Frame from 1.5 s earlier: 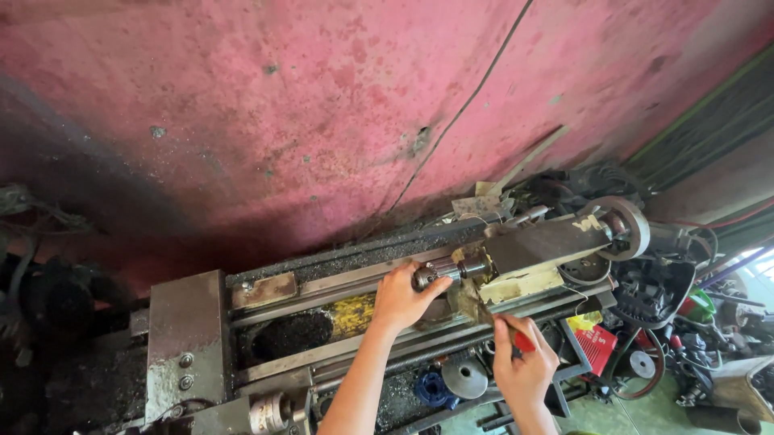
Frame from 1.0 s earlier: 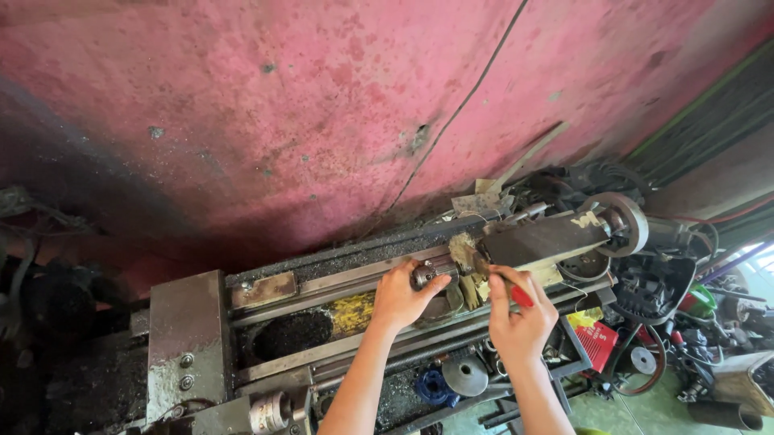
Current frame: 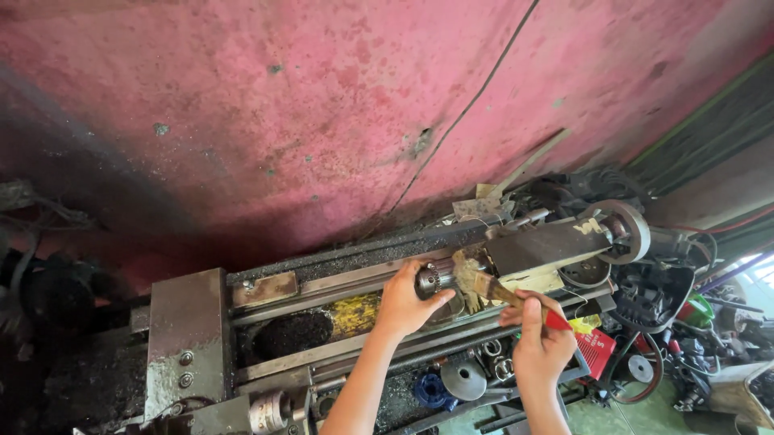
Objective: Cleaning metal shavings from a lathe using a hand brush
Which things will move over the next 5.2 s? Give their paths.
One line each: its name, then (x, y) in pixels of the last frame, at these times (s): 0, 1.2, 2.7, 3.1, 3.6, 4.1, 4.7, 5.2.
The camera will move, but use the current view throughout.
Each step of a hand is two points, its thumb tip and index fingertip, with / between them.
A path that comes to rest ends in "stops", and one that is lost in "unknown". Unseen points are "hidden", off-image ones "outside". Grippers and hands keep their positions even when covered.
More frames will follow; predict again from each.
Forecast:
paintbrush with red-tipped handle: (508, 295) (449, 275) (436, 280) (393, 264) (427, 262) (463, 272) (457, 290) (447, 288)
right hand: (532, 300)/(519, 295) (453, 281)/(453, 274) (439, 281)/(436, 278) (384, 263)/(398, 260) (419, 261)/(426, 255) (461, 275)/(460, 275) (458, 290)/(456, 285) (451, 293)/(449, 285)

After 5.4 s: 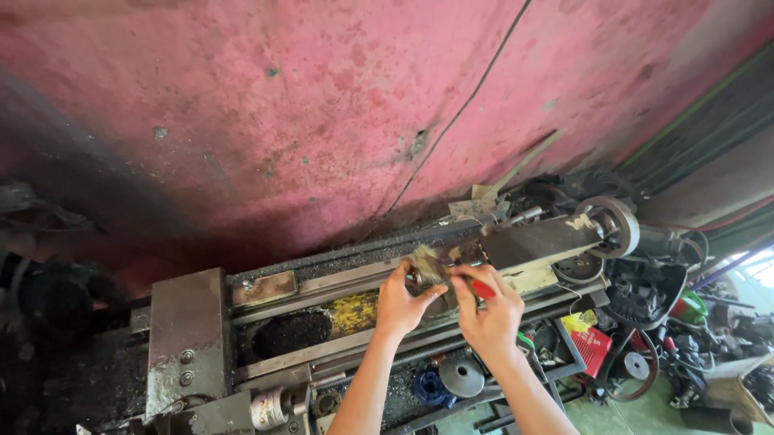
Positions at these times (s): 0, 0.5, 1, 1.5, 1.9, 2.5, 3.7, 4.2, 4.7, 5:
paintbrush with red-tipped handle: (452, 274) (460, 279) (463, 275) (450, 281) (461, 290) (449, 291) (458, 286) (452, 282) (470, 281) (485, 285)
right hand: (454, 279)/(452, 272) (463, 284)/(460, 277) (470, 281)/(464, 274) (458, 292)/(454, 282) (467, 299)/(466, 287) (455, 303)/(454, 294) (463, 295)/(463, 285) (458, 294)/(458, 285) (477, 291)/(475, 281) (495, 293)/(491, 286)

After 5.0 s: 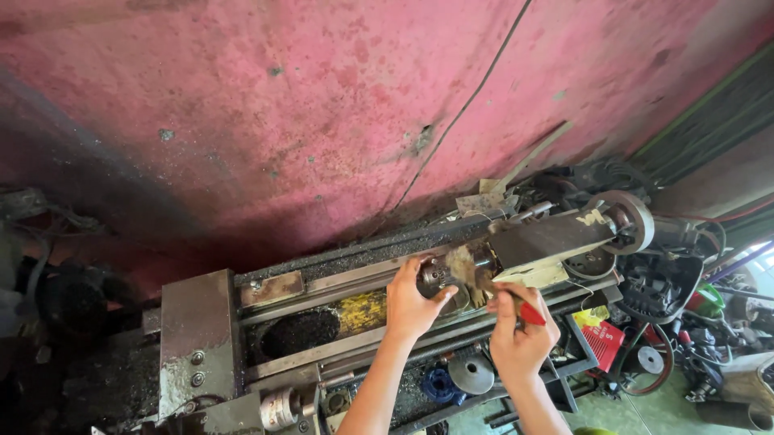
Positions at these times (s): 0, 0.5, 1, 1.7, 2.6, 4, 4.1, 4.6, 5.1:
paintbrush with red-tipped handle: (493, 288) (505, 296) (487, 286) (508, 297) (508, 296) (498, 297) (508, 295) (500, 308) (514, 309)
left hand: (458, 287)/(430, 261) (460, 286)/(426, 264) (455, 275)/(432, 273) (456, 292)/(431, 261) (458, 291)/(430, 268) (454, 280)/(433, 275) (455, 279)/(434, 272) (452, 275)/(435, 280) (456, 283)/(437, 272)
right hand: (503, 297)/(499, 288) (519, 307)/(511, 298) (498, 295)/(493, 288) (519, 301)/(514, 295) (520, 300)/(512, 293) (512, 305)/(509, 298) (518, 303)/(514, 296) (516, 316)/(513, 307) (529, 316)/(524, 307)

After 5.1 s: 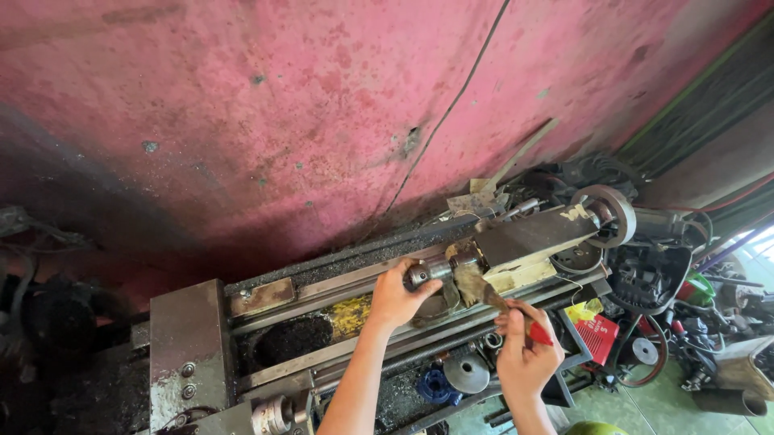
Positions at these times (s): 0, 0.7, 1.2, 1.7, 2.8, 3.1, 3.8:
paintbrush with red-tipped handle: (501, 304) (488, 298) (482, 295) (492, 281) (484, 289) stops
left hand: (444, 280)/(426, 271) (441, 292)/(419, 263) (445, 293)/(423, 259) (442, 289)/(422, 263) (443, 290)/(421, 259) (440, 292)/(420, 261) (443, 290)/(424, 253)
right hand: (515, 311)/(511, 302) (499, 305)/(497, 295) (494, 301)/(492, 295) (502, 292)/(499, 285) (497, 292)/(494, 284) (500, 288)/(496, 281) (491, 290)/(489, 283)

